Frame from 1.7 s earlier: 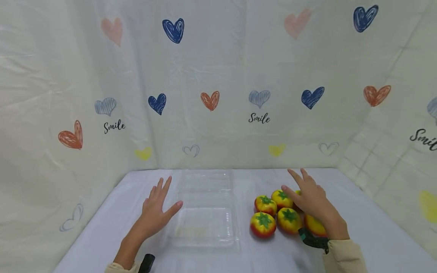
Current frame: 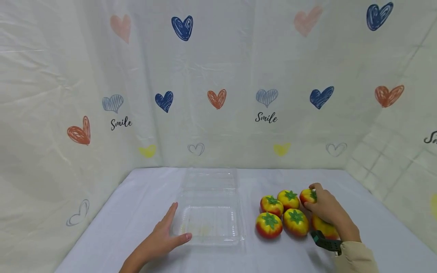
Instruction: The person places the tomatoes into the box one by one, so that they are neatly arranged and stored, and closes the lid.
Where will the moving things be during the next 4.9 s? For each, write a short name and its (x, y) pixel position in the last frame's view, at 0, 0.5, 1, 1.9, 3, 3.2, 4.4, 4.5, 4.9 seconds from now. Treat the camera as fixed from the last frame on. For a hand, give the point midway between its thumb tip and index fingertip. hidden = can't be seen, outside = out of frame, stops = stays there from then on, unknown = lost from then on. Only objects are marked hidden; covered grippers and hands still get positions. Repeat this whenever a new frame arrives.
red and yellow tomato: (310, 199) (306, 186) (289, 178) (245, 183) (192, 204) stops
right hand: (315, 196) (309, 184) (293, 177) (249, 182) (195, 205) (193, 207) (197, 203) (198, 202) (207, 199)

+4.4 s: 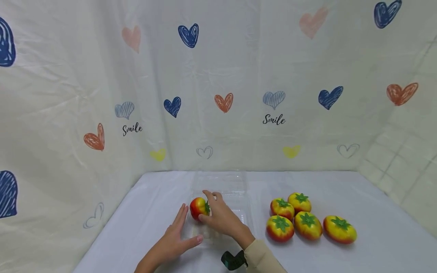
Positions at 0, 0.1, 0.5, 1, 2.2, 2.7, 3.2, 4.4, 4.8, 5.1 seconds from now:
red and yellow tomato: (340, 230) (340, 230) (340, 230) (340, 230) (340, 230) (340, 230) (338, 228) (338, 209) (329, 200) (310, 198)
right hand: (206, 206) (207, 205) (216, 201) (245, 198) (327, 209) (334, 219) (336, 227) (342, 206) (331, 198) (313, 196)

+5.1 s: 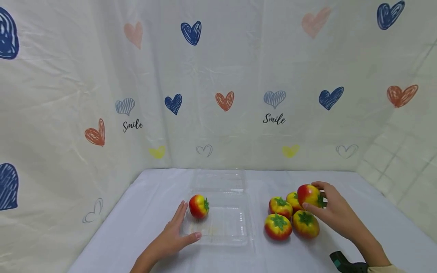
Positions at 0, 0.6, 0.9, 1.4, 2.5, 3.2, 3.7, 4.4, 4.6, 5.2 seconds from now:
red and yellow tomato: (311, 197) (263, 189) (239, 190) (215, 201) (197, 223) stops
right hand: (313, 195) (265, 186) (242, 188) (218, 198) (200, 218) (202, 220) (205, 216) (222, 201) (233, 194) (271, 181)

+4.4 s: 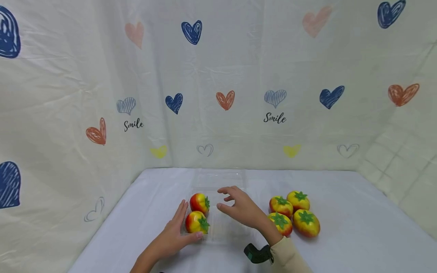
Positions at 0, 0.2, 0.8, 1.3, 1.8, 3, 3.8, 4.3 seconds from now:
red and yellow tomato: (298, 202) (298, 202) (298, 202) (298, 202) (300, 201) (299, 181) (266, 179) (239, 187)
right hand: (222, 200) (234, 193) (272, 180) (295, 183) (300, 193) (299, 176) (267, 176) (241, 183)

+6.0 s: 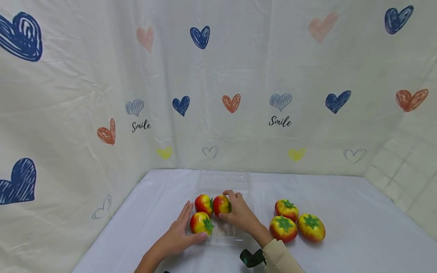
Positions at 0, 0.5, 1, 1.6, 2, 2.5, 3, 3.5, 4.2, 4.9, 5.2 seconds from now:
red and yellow tomato: (311, 228) (311, 228) (311, 228) (311, 228) (311, 228) (311, 228) (311, 228) (311, 228) (311, 227) (314, 213) (307, 198)
right hand: (226, 207) (226, 206) (227, 205) (236, 195) (245, 190) (260, 188) (293, 194) (305, 205) (307, 219) (311, 205) (303, 194)

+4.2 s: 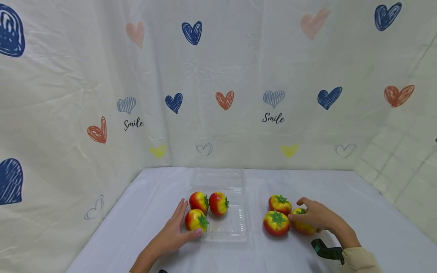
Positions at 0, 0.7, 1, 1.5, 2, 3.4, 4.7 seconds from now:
red and yellow tomato: (304, 221) (306, 207) (299, 193) (276, 191) (259, 192) (219, 221) (217, 220)
right hand: (299, 213) (303, 200) (296, 190) (272, 188) (261, 190) (222, 222) (219, 220)

